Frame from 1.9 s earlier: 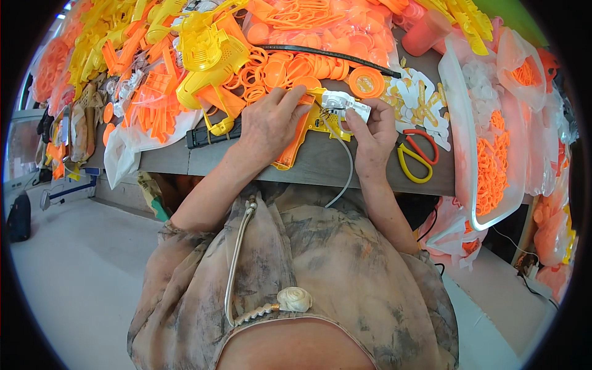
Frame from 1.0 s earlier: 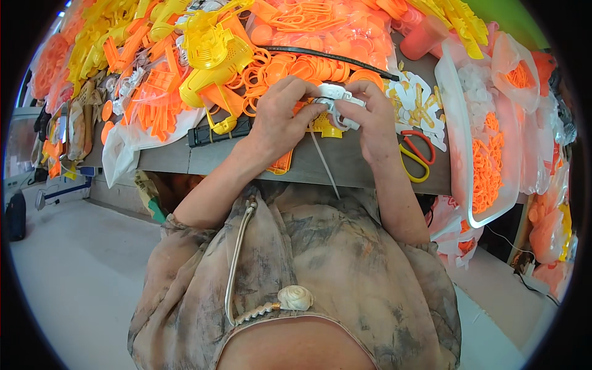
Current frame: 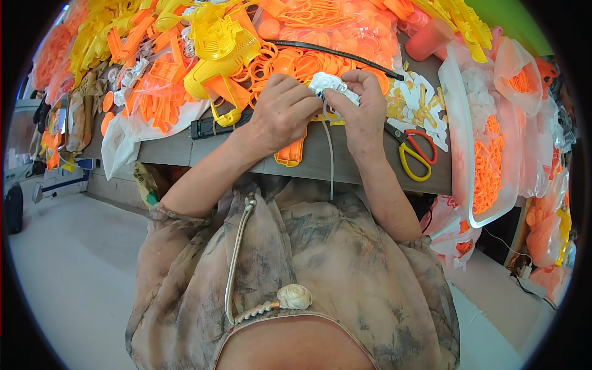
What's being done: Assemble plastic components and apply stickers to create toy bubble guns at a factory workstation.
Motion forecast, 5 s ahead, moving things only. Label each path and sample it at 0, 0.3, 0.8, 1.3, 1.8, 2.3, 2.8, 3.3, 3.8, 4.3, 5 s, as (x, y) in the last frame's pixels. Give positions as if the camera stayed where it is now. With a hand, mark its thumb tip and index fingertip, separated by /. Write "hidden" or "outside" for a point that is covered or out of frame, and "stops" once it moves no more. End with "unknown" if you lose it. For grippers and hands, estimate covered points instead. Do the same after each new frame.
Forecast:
white bubble motor unit with tube: (334, 89) (343, 98) (333, 103) (326, 103) (309, 73) (313, 74) (312, 78) (317, 80) (323, 77) (324, 83) (334, 95)
yellow gun shell half with orange battery compartment: (291, 148) (291, 148) (293, 147) (289, 141) (286, 118) (283, 123) (285, 125) (288, 128) (290, 123) (290, 128) (293, 123)
left hand: (312, 113)/(316, 104) (318, 107)/(334, 94) (311, 107)/(327, 80) (307, 104)/(324, 79) (302, 95)/(308, 61) (304, 98)/(313, 61) (304, 105)/(310, 67) (307, 106)/(315, 69) (314, 103)/(319, 68) (312, 108)/(323, 72) (310, 103)/(317, 75)
right hand: (327, 92)/(344, 77) (325, 101)/(338, 82) (350, 134)/(356, 87) (342, 129)/(343, 76) (327, 106)/(336, 50) (319, 111)/(334, 52) (311, 120)/(332, 60) (315, 117)/(337, 66) (327, 117)/(348, 61) (322, 125)/(345, 68) (341, 139)/(355, 109)

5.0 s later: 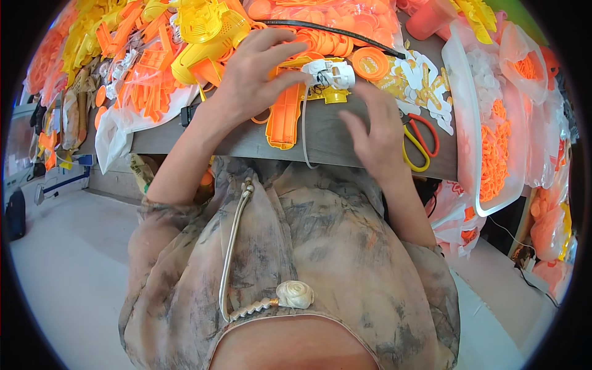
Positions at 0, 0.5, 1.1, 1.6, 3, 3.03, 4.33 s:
yellow gun shell half with orange battery compartment: (287, 104) (285, 87) stops
scissors with red and yellow handles: (413, 135) (413, 135) (406, 126) (364, 212) (415, 148) (414, 146) (431, 141)
left hand: (304, 83)/(310, 52) (302, 103)/(312, 75) (309, 184)/(314, 176) (314, 168)/(322, 172) (112, 132)/(110, 127) (110, 133)/(109, 128) (340, 125)/(340, 114)
right hand: (340, 120)/(353, 87) (319, 160)/(330, 157) (422, 144)/(423, 121) (353, 219)/(365, 172) (418, 157)/(422, 133) (420, 154)/(422, 131) (358, 119)/(356, 107)

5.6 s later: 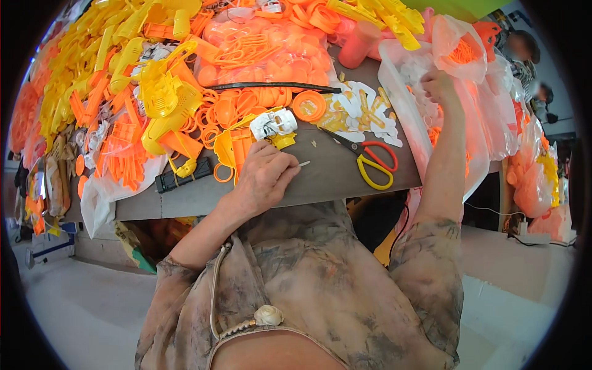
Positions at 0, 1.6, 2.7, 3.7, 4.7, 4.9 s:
small translucent plastic cap: hidden (311, 137) (290, 144) (289, 168) (281, 146) (282, 143)
left hand: (296, 170)/(291, 168) (292, 155)/(290, 153) (277, 149)/(280, 147) (289, 173)/(289, 160) (282, 158)/(285, 140) (282, 151)/(287, 137)
right hand: (423, 85)/(422, 82) (325, 136)/(318, 137) (291, 158)/(296, 151) (291, 167)/(286, 160) (294, 147)/(296, 144) (304, 142)/(302, 133)

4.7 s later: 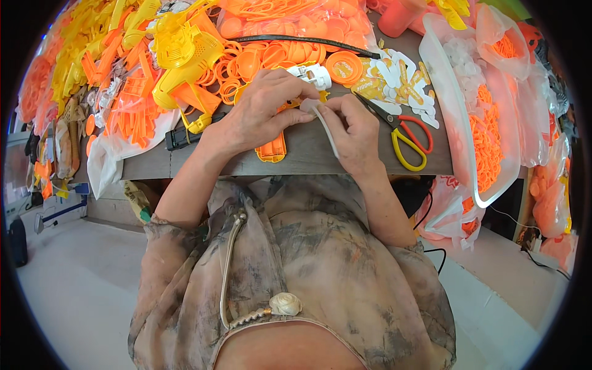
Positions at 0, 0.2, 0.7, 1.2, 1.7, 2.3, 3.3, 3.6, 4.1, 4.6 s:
white bubble motor unit with tube: (311, 77) (311, 77) (311, 77) (311, 77) (294, 88) (299, 84) (297, 84) (284, 85) (297, 82) (310, 79)
yellow gun shell half with orange battery compartment: (271, 141) (271, 141) (271, 141) (271, 141) (263, 126) (270, 102) stops
left hand: (309, 120)/(314, 99) (310, 112)/(317, 97) (304, 103)/(311, 92) (304, 100)/(309, 92) (263, 90)/(273, 79) (287, 104)/(281, 101) (275, 107)/(280, 92) (278, 108)/(278, 94) (276, 104)/(279, 87) (261, 107)/(260, 82)
right hand: (323, 109)/(326, 106) (335, 105)/(334, 96) (333, 112)/(323, 99) (331, 115)/(319, 100) (321, 103)/(321, 96) (306, 112)/(323, 90) (314, 102)/(328, 83) (293, 85)/(297, 77) (289, 97)/(291, 86) (461, 69)/(458, 66)

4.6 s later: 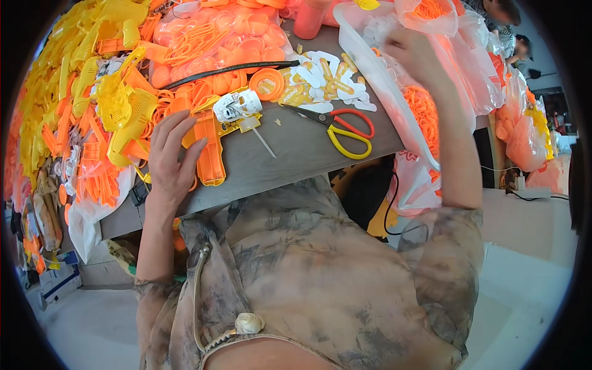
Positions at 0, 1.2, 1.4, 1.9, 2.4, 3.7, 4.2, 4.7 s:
orange ring trigger: hidden (227, 165) (230, 139) (232, 141) hidden (235, 138) stops
black block with rubber bands: (139, 194) (139, 194) (139, 194) (139, 194) (139, 194) (85, 192) (160, 93) (183, 81)
left hand: (201, 143)/(193, 121) (223, 159)/(222, 158) (218, 148)/(205, 117) (229, 152)/(229, 128) (233, 148)/(231, 127) (82, 211)/(72, 195) (175, 93)/(181, 81) (207, 93)/(199, 79)
right hand: (386, 47)/(383, 45) (235, 177)/(230, 164) (238, 153)/(236, 142) (238, 150)/(244, 144) (245, 145)/(249, 139) (244, 175)/(236, 151) (229, 188)/(225, 147) (229, 187)/(225, 151)

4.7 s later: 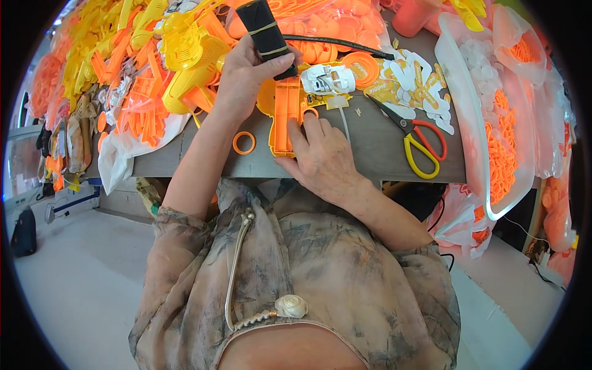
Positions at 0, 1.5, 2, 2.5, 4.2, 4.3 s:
black block with rubber bands: (267, 39) (209, 102) (213, 140) (189, 149) stops
yellow vented gun shell half: (183, 46) (183, 46) (183, 46) (183, 46) (307, 81) (307, 81)
left hand: (290, 59)/(283, 42) (205, 152)/(203, 95) (214, 151)/(208, 134) (170, 71)/(166, 56) (300, 103)/(292, 61) (301, 104)/(294, 62)
right hand: (286, 162)/(293, 124) (281, 162)/(290, 125) (289, 159)/(293, 124) (287, 136)/(287, 110) (370, 107)/(368, 95) (368, 108)/(367, 95)

